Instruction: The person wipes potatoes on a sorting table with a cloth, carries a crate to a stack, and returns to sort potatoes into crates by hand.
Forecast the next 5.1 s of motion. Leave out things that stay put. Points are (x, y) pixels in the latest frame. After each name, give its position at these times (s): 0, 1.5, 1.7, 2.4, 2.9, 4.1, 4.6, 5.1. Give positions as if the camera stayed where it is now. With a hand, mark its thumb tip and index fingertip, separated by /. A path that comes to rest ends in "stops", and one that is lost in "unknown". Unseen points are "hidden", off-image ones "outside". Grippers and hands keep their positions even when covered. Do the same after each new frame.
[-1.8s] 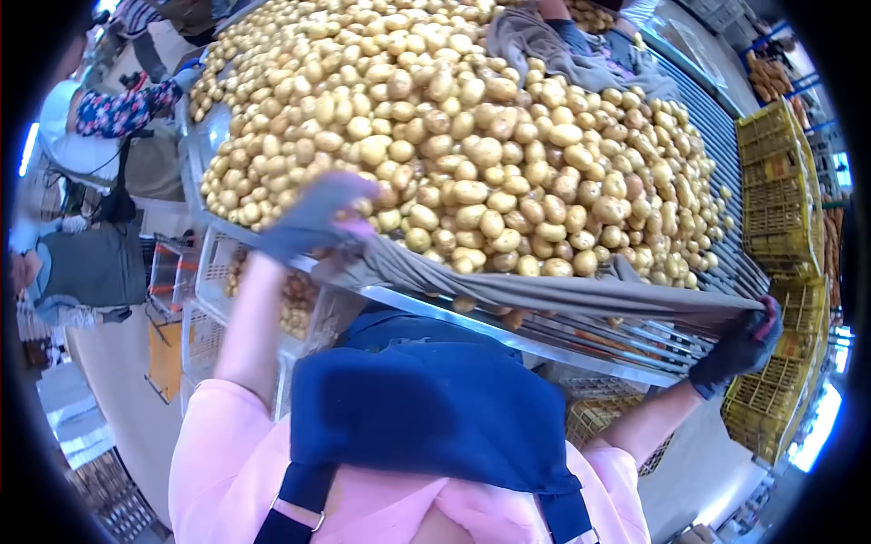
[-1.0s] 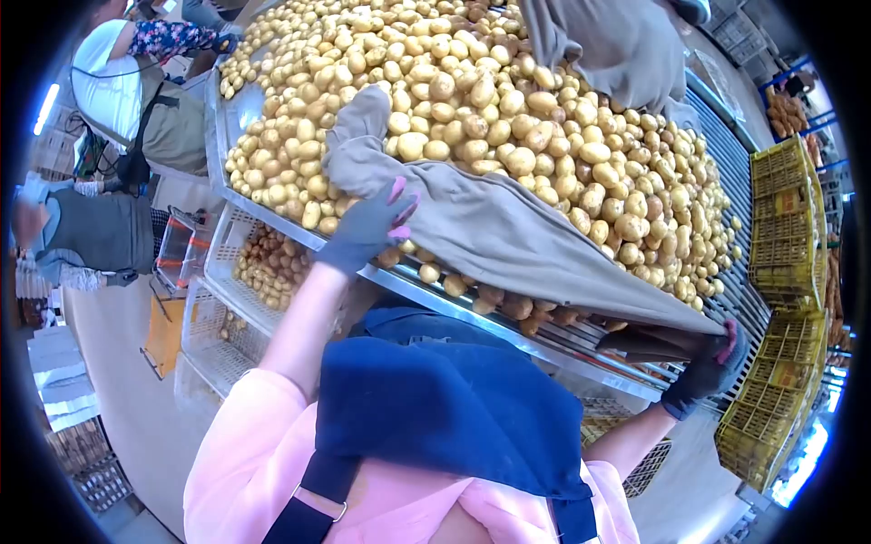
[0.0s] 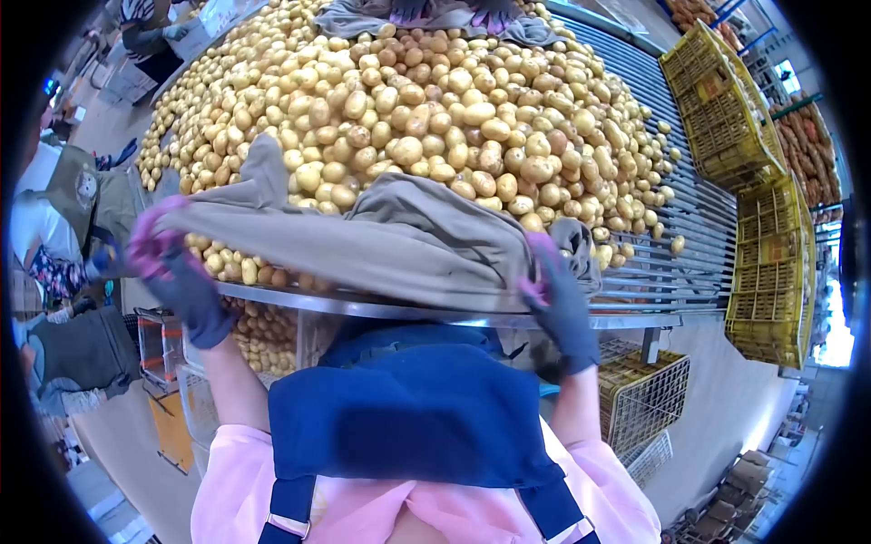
grey-brown wiping cloth: (388, 248) (441, 123) (422, 84) (404, 82) (403, 87) (456, 165) (438, 134) (443, 148)
left hand: (166, 234)/(166, 200) (436, 140)/(434, 112) (432, 109)/(431, 81) (375, 54)/(370, 33) (329, 108)/(328, 101) (428, 190)/(410, 141) (427, 164)/(391, 135) unknown
right hand: (520, 281)/(528, 243) (466, 108)/(479, 79) (456, 92)/(461, 70) (422, 103)/(419, 85) (564, 110)/(564, 101) (482, 170)/(488, 143) (452, 133)/(464, 106) unknown

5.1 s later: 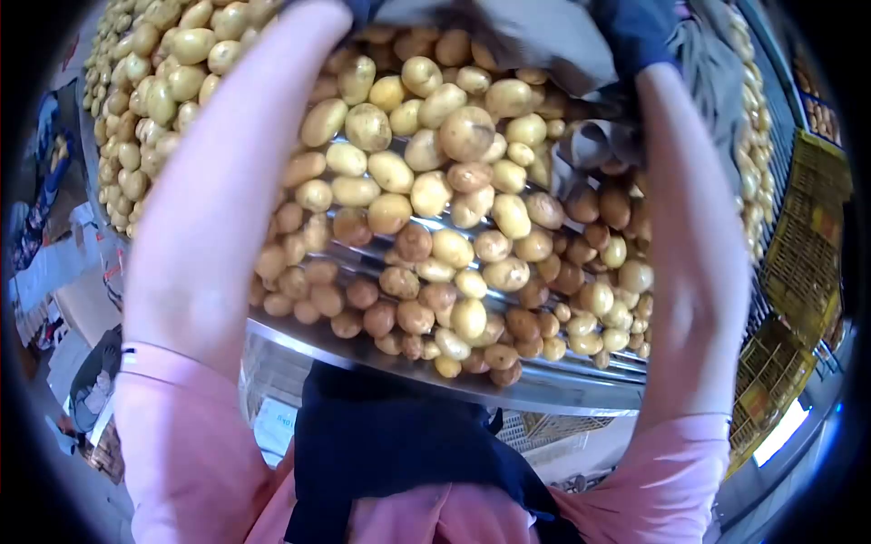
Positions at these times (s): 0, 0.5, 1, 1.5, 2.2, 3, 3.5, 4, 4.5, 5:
grey-brown wiping cloth: (489, 160) (486, 223) (498, 372) (516, 372) (702, 354) (693, 218) (681, 314) (675, 396) (594, 356) (621, 237)

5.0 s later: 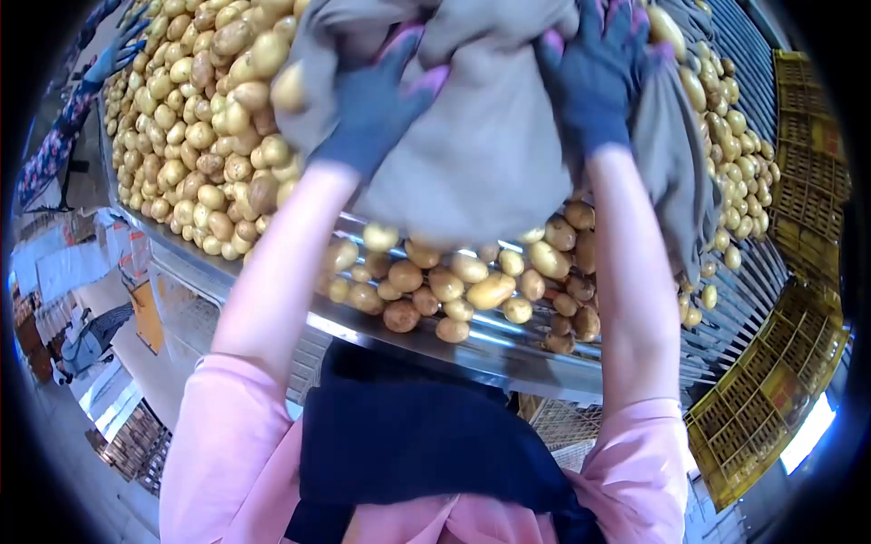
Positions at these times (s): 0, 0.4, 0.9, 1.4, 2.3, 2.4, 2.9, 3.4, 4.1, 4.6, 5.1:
grey-brown wiping cloth: (476, 129) (481, 176) (522, 74) (542, 106) (630, 208) (647, 244) (560, 255) (555, 256) (562, 185) (538, 135) (623, 174)
small dark potato: hidden hidden (483, 253) (483, 253) (436, 254) (442, 260) hidden hidden hidden hidden hidden
left hand: (441, 88)/(413, 39) (430, 220)/(431, 167) (490, 81)/(483, 49) (422, 157)/(412, 140) (421, 238)/(457, 232) (429, 245)/(466, 238) (510, 307)/(522, 304) (526, 367)/(540, 347) (528, 344)/(549, 316) (532, 305)/(555, 240) (392, 117)/(395, 66)
right hand: (543, 36)/outside (520, 220)/(530, 177) (552, 60)/(554, 15) (621, 196)/(635, 183) (755, 344)/(765, 321) (744, 387)/(753, 368) (508, 334)/(542, 302) (560, 334)/(573, 325) (566, 281)/(574, 266) (621, 183)/(638, 170) (743, 293)/(766, 280)

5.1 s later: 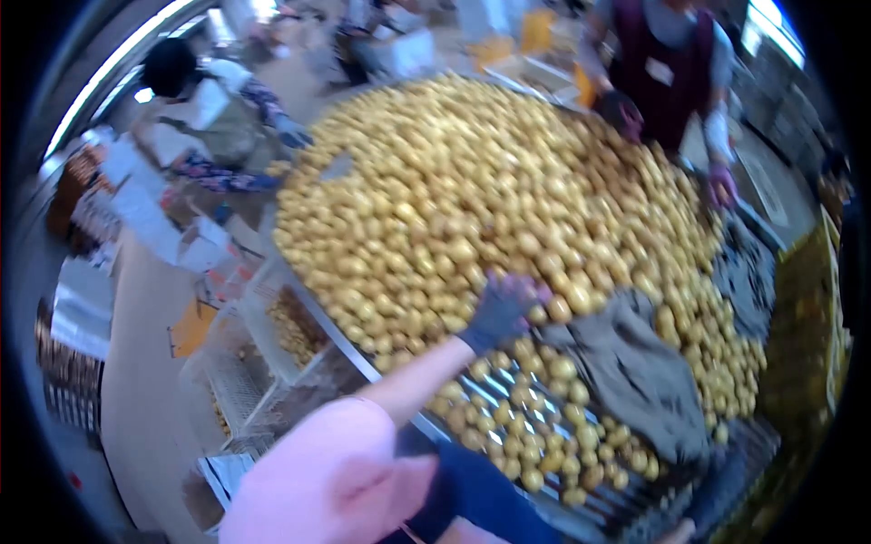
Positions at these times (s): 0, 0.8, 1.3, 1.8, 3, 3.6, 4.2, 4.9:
grey-brown wiping cloth: (642, 381) (668, 422) (519, 449) (435, 371) (342, 142) (332, 177) (396, 316) (360, 217)
left hand: (527, 319)/(542, 292) (607, 362)/(620, 345) (466, 168)/(495, 151) (360, 352)/(348, 323) (359, 169)/(346, 154) (337, 202)/(335, 201) (330, 314)/(330, 296) (394, 223)/(388, 193)
right hand: (724, 446)/(743, 431) (760, 505)/(772, 490) (631, 501)/(649, 483) (450, 424)/(461, 394) (375, 184)/(382, 161) (453, 231)/(460, 222) (493, 419)/(512, 399) (405, 250)/(409, 231)

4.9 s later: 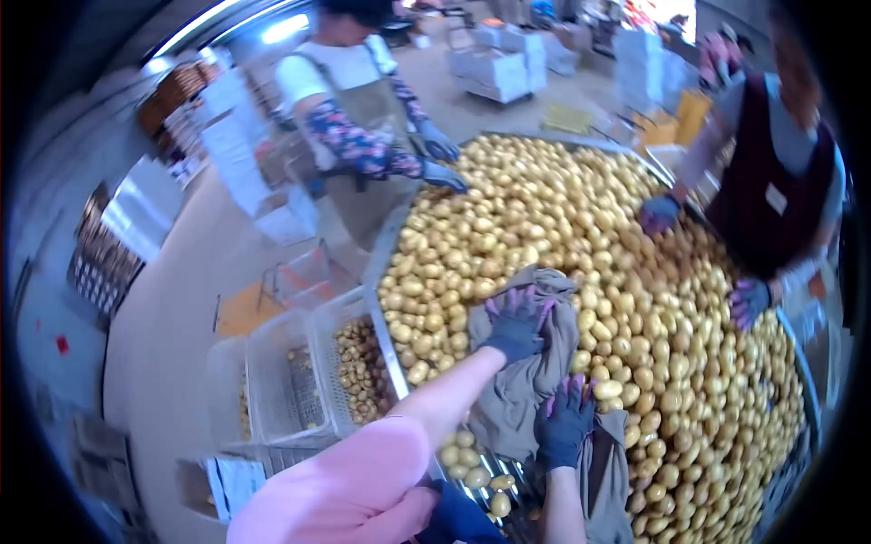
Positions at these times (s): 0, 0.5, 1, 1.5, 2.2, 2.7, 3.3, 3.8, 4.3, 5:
grey-brown wiping cloth: (533, 374) (557, 461) (664, 440) (654, 396) (564, 489) hidden outside stops
left hand: (543, 347)/(550, 307) (541, 440)/(546, 413) (665, 365)/(653, 327) (668, 323)/(664, 287) (516, 450)/(533, 434) (474, 465)/(477, 437) outside outside/(489, 533) (375, 459)/(406, 460) (287, 353)/(296, 351)
right hand: (553, 404)/(567, 384) (565, 535)/(580, 528) (748, 431)/(774, 413) (711, 366)/(740, 354) (591, 536)/(603, 525) unknown

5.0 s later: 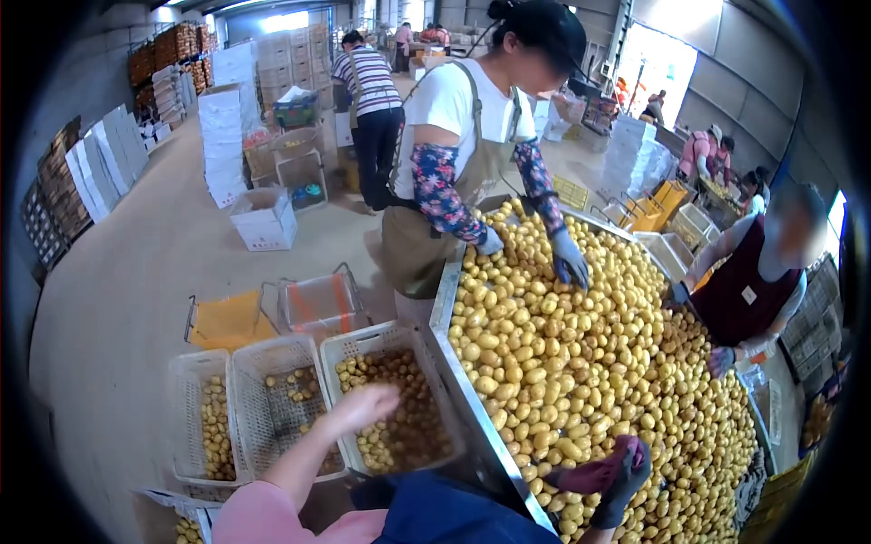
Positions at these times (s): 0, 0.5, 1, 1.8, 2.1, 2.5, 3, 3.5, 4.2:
right hand: (630, 442)/(623, 439) (636, 445)/(628, 442) (637, 426)/(630, 423) (579, 418)/(574, 410) (594, 386)/(603, 366) (525, 432)/(540, 434) (540, 421)/(543, 426) (527, 428)/(525, 435) (514, 459)/(511, 465)

